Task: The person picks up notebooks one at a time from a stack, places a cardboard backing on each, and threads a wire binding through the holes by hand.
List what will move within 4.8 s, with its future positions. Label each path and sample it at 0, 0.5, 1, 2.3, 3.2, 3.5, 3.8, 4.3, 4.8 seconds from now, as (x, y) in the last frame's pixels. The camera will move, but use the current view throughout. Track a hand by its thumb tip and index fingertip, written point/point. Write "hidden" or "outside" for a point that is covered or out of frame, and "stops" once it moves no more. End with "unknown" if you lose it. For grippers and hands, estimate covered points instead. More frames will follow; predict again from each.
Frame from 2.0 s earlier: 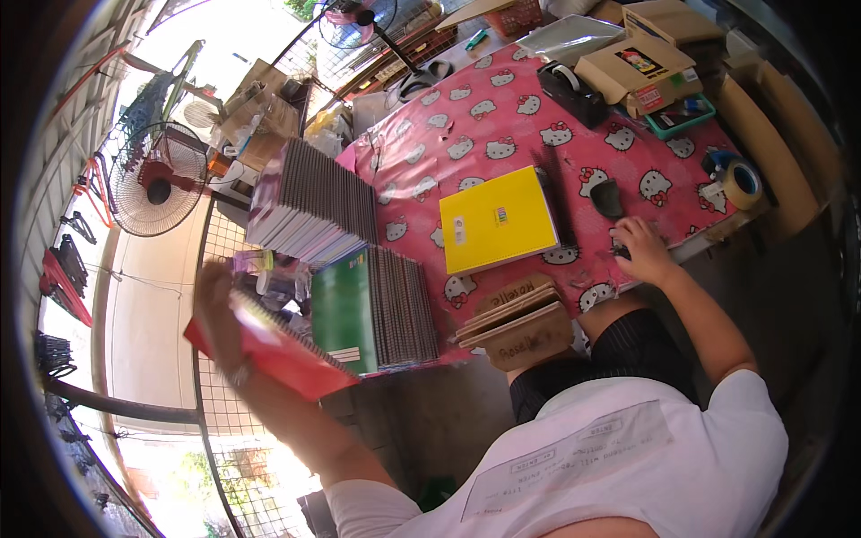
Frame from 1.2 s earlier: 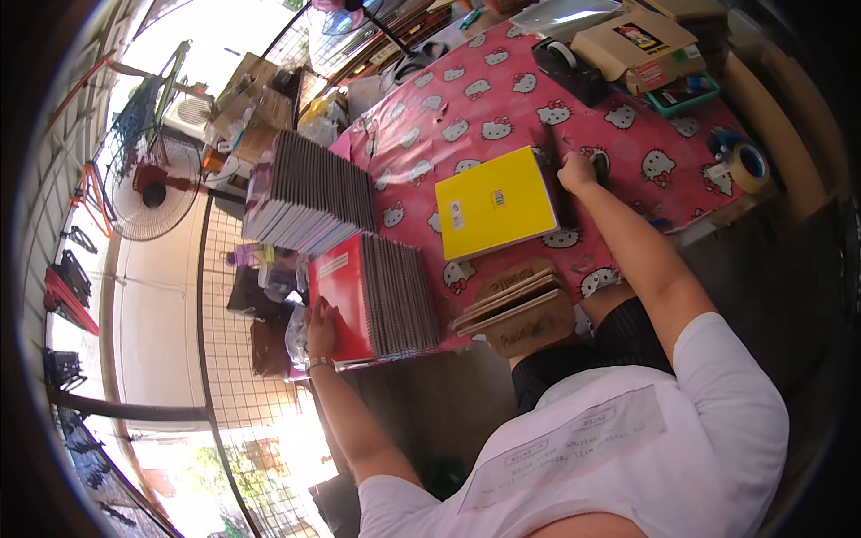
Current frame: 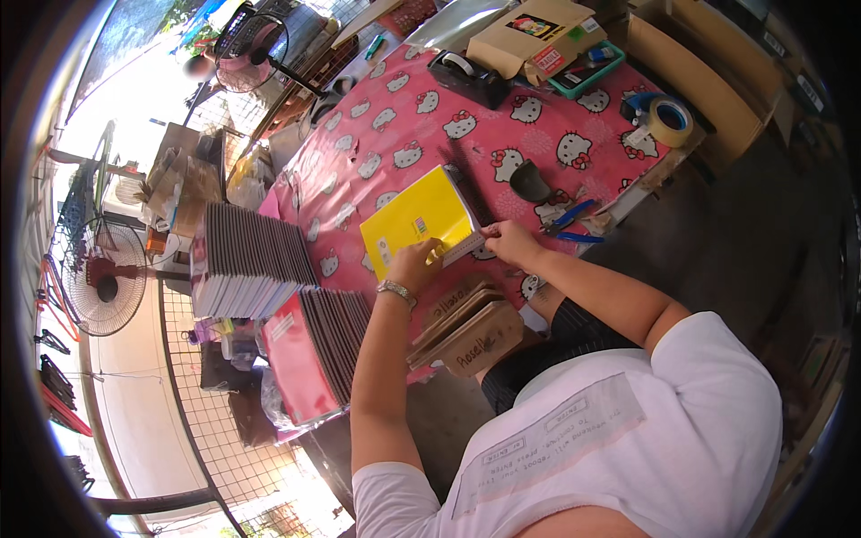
yellow notebook: (420, 226) (419, 222) (421, 295) (421, 330) (425, 336) (429, 332) (426, 329) (421, 329) (425, 337)
dark curved rubber pad: (530, 183) (530, 183) (530, 183) (530, 183) (517, 179) (511, 178) (512, 177) (469, 207) (477, 291)
spiral wire coil: (509, 249) (505, 237) (539, 225) (518, 259) (528, 265) (539, 268) (536, 266) (535, 270) (536, 277)
left hand: (442, 259)/(439, 247) (446, 244)/(442, 230) (383, 280)/(392, 256) (468, 291)/(455, 296) (484, 305)/(474, 295) (490, 318)/(488, 304) (490, 313)/(483, 297) (493, 321)/(484, 302) (470, 320)/(452, 319)
right hand: (485, 241)/(482, 236) (475, 214)/(471, 210) (516, 196)/(502, 200) (505, 257)/(470, 270) (503, 203)/(518, 183) (508, 197)/(515, 169) (520, 194)/(510, 167) (478, 212)/(465, 201) (494, 281)/(460, 293)

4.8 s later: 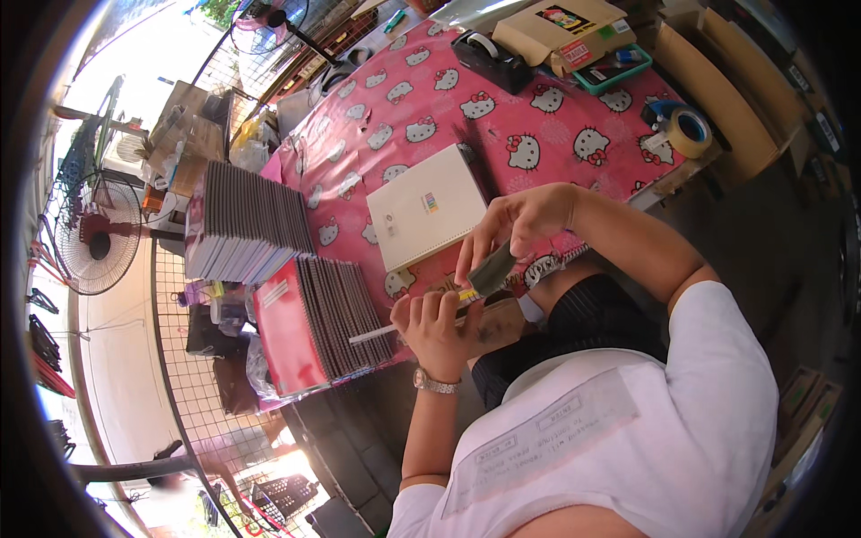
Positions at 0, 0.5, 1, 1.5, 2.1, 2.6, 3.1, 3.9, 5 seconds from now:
yellow notebook: (426, 313) (430, 310) (431, 306) (444, 298) (449, 300) (447, 302) (448, 299) (451, 287) (456, 268)
dark curved rubber pad: (492, 270) (475, 270) (448, 290) (436, 272) (430, 277) (425, 301) (418, 288) (534, 152) (534, 152)
blue-handled pliers: (580, 214) (580, 214) (580, 214) (580, 214) (580, 214) (580, 214) (580, 214) (586, 209) (393, 377)
spiral wire coil: (549, 264) (543, 267) (549, 268) (508, 261) (509, 276) (497, 283) (484, 288) (471, 262) (442, 245)
left hand: (472, 301)/(454, 298) (474, 303)/(453, 296) (457, 301)/(432, 294) (418, 314)/(400, 313) (401, 324)/(390, 319) (400, 325)/(391, 319) (402, 329)/(390, 318) (380, 308)/(376, 298) (383, 311)/(378, 308)
right hand: (507, 263)/(468, 272) (501, 280)/(466, 274) (468, 281)/(436, 285) (459, 294)/(429, 287) (453, 289)/(424, 285) (455, 296)/(415, 306) (441, 299)/(413, 297) (574, 224)/(573, 194) (391, 334)/(398, 330)

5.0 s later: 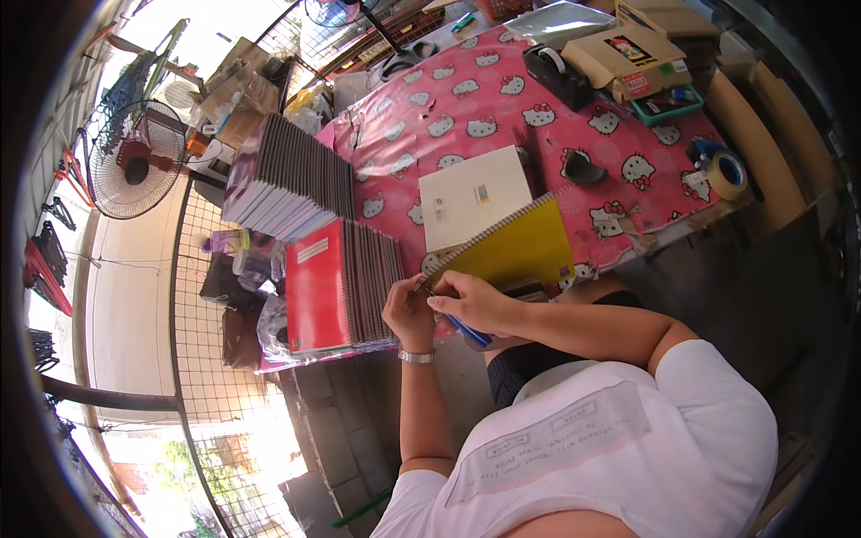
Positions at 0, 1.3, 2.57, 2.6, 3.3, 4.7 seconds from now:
yellow notebook: (504, 254) (319, 283) stops
white notebook: (478, 196) (481, 194) (470, 249) (477, 256) (475, 286) (472, 288)
blue-handled pliers: (457, 320) (621, 222) stops
spiral wire coil: (490, 234) (338, 281) hidden hidden hidden hidden
spiral wire coil: hidden (557, 176) (600, 215) (600, 219) (590, 247) (584, 258)
left hand: (422, 285)/(418, 280) (493, 237)/(494, 223) (447, 225)/(454, 208) (453, 237)/(461, 220) (514, 271)/(509, 261) (533, 275)/(525, 257)
right hand: (429, 305)/(434, 304) (542, 158)/(551, 150) (585, 190)/(575, 180) (585, 194)/(575, 184) (573, 244)/(551, 236) (544, 200)/(544, 197)

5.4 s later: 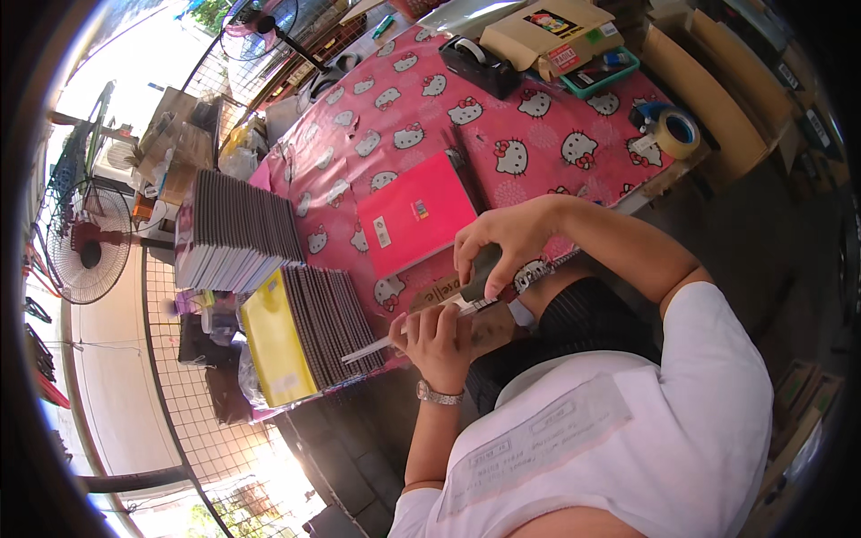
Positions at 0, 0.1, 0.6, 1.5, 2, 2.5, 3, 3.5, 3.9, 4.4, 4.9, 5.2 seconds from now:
white notebook: (420, 327) (419, 320) (418, 319) (418, 314) (417, 313) (431, 309) (436, 305) (447, 292) (444, 280) (455, 265) (286, 358) (213, 384)
dark curved rubber pad: (482, 273) (484, 283) (476, 287) (416, 282) (409, 301) (404, 294) (398, 300) (511, 165) (524, 164) stops
blue-handled pliers: (562, 221) (562, 221) (562, 221) (562, 221) (562, 221) (562, 221) (562, 221) (562, 221) (576, 218) (398, 347) (504, 267) (535, 216)
spiral wire coil: (542, 268) (540, 265) (532, 271) (488, 280) (470, 281) (476, 287) (470, 291) (463, 276) (453, 254) (439, 248) (297, 346) (244, 361)
left hand: (465, 315)/(451, 306) (471, 315)/(456, 305) (470, 310)/(449, 299) (425, 322)/(404, 315) (410, 328)/(387, 326) (399, 331)/(383, 327) (391, 330)/(381, 323) (385, 323)/(377, 315) (371, 312)/(368, 303) (383, 319)/(378, 304) (221, 429)/(219, 408) (169, 298)/(176, 303)
right hand: (499, 297)/(465, 292) (500, 305)/(470, 297) (493, 304)/(456, 295) (438, 305)/(407, 302) (421, 309)/(395, 306) (429, 315)/(399, 304) (429, 317)/(397, 314) (507, 187)/(507, 158) (574, 235)/(578, 206) (419, 339)/(402, 310) (518, 271)/(510, 237) (536, 216)/(530, 194)

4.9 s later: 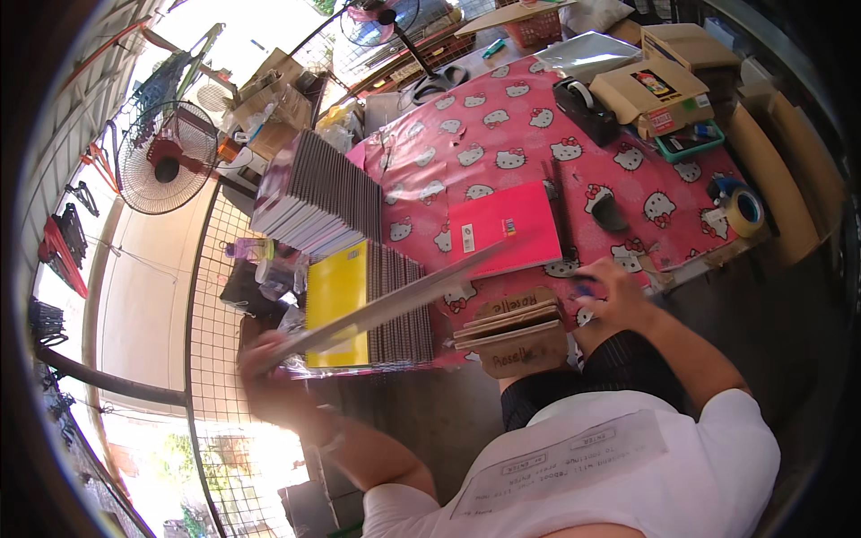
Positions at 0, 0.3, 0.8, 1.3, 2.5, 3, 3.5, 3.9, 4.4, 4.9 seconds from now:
white notebook: (379, 312) (272, 324) (334, 306) (346, 303) stops
blue-handled pliers: (587, 285) (614, 252) (645, 261) stops
spiral wire coil: (382, 309) (309, 315) (362, 306) (365, 300) hidden hidden hidden hidden hidden hidden
spiral wire coil: hidden hidden (555, 207) (585, 216) (609, 249) (609, 253) (572, 274) (569, 273) (561, 265) (583, 265)
left hand: (273, 364)/(276, 345) (249, 235)/(253, 242) (325, 321)/(312, 307) (480, 251)/(481, 234) (505, 263)/(512, 256) (508, 264)/(513, 258) (505, 258)/(512, 252) (508, 256)/(513, 251) (503, 257)/(510, 249) (522, 252)/(524, 241)
right hand: (582, 304)/(582, 272) (606, 260)/(606, 239) (553, 217)/(562, 203) (569, 168)/(572, 165) (595, 216)/(591, 210) (595, 222)/(590, 215) (553, 254)/(549, 257) (553, 252)/(555, 238) (541, 252)/(545, 251) (568, 235)/(558, 232)

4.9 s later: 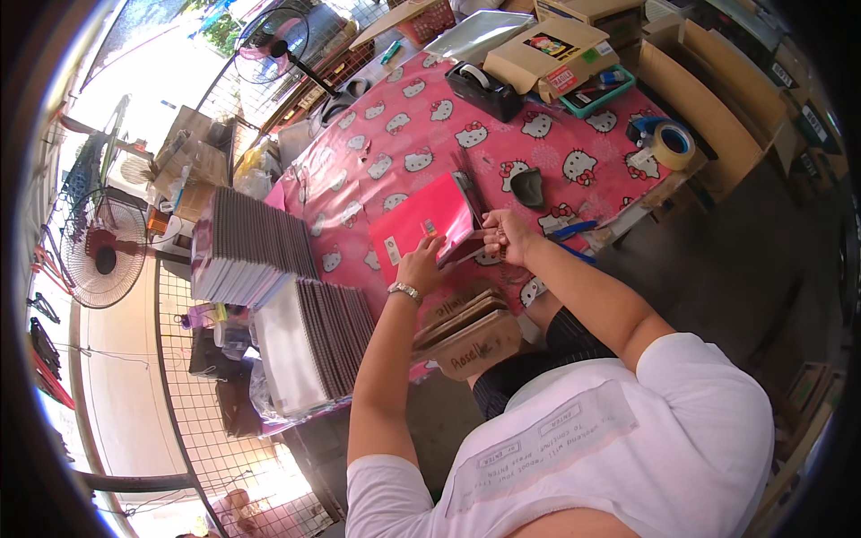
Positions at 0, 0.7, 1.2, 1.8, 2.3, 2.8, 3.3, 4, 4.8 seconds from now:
pink notebook: (425, 227) (417, 318) (419, 327) (423, 328) (423, 332) (423, 333) (427, 341) (424, 339) (427, 332)
dark curved rubber pad: (527, 187) (527, 187) (527, 187) (527, 187) (527, 187) (506, 191) (475, 284) (474, 286) (439, 299)
spiral wire coil: (511, 247) (543, 249) (516, 272) (515, 270) (511, 276) (527, 273) (530, 278) (521, 278) (518, 286)
left hand: (446, 253)/(445, 241) (413, 315)/(421, 299) (464, 298)/(449, 301) (471, 302)/(455, 309) (485, 299)/(471, 286) (482, 310)/(478, 298) (467, 325)/(449, 318) (466, 325)/(449, 316) (439, 331)/(415, 327)
right hand: (487, 223)/(477, 222) (535, 239)/(502, 210) (496, 269)/(482, 261) (504, 276)/(491, 279) (491, 276)/(470, 263) (506, 205)/(514, 188) (488, 303)/(469, 304) (485, 306)/(465, 307) (453, 320)/(431, 317)

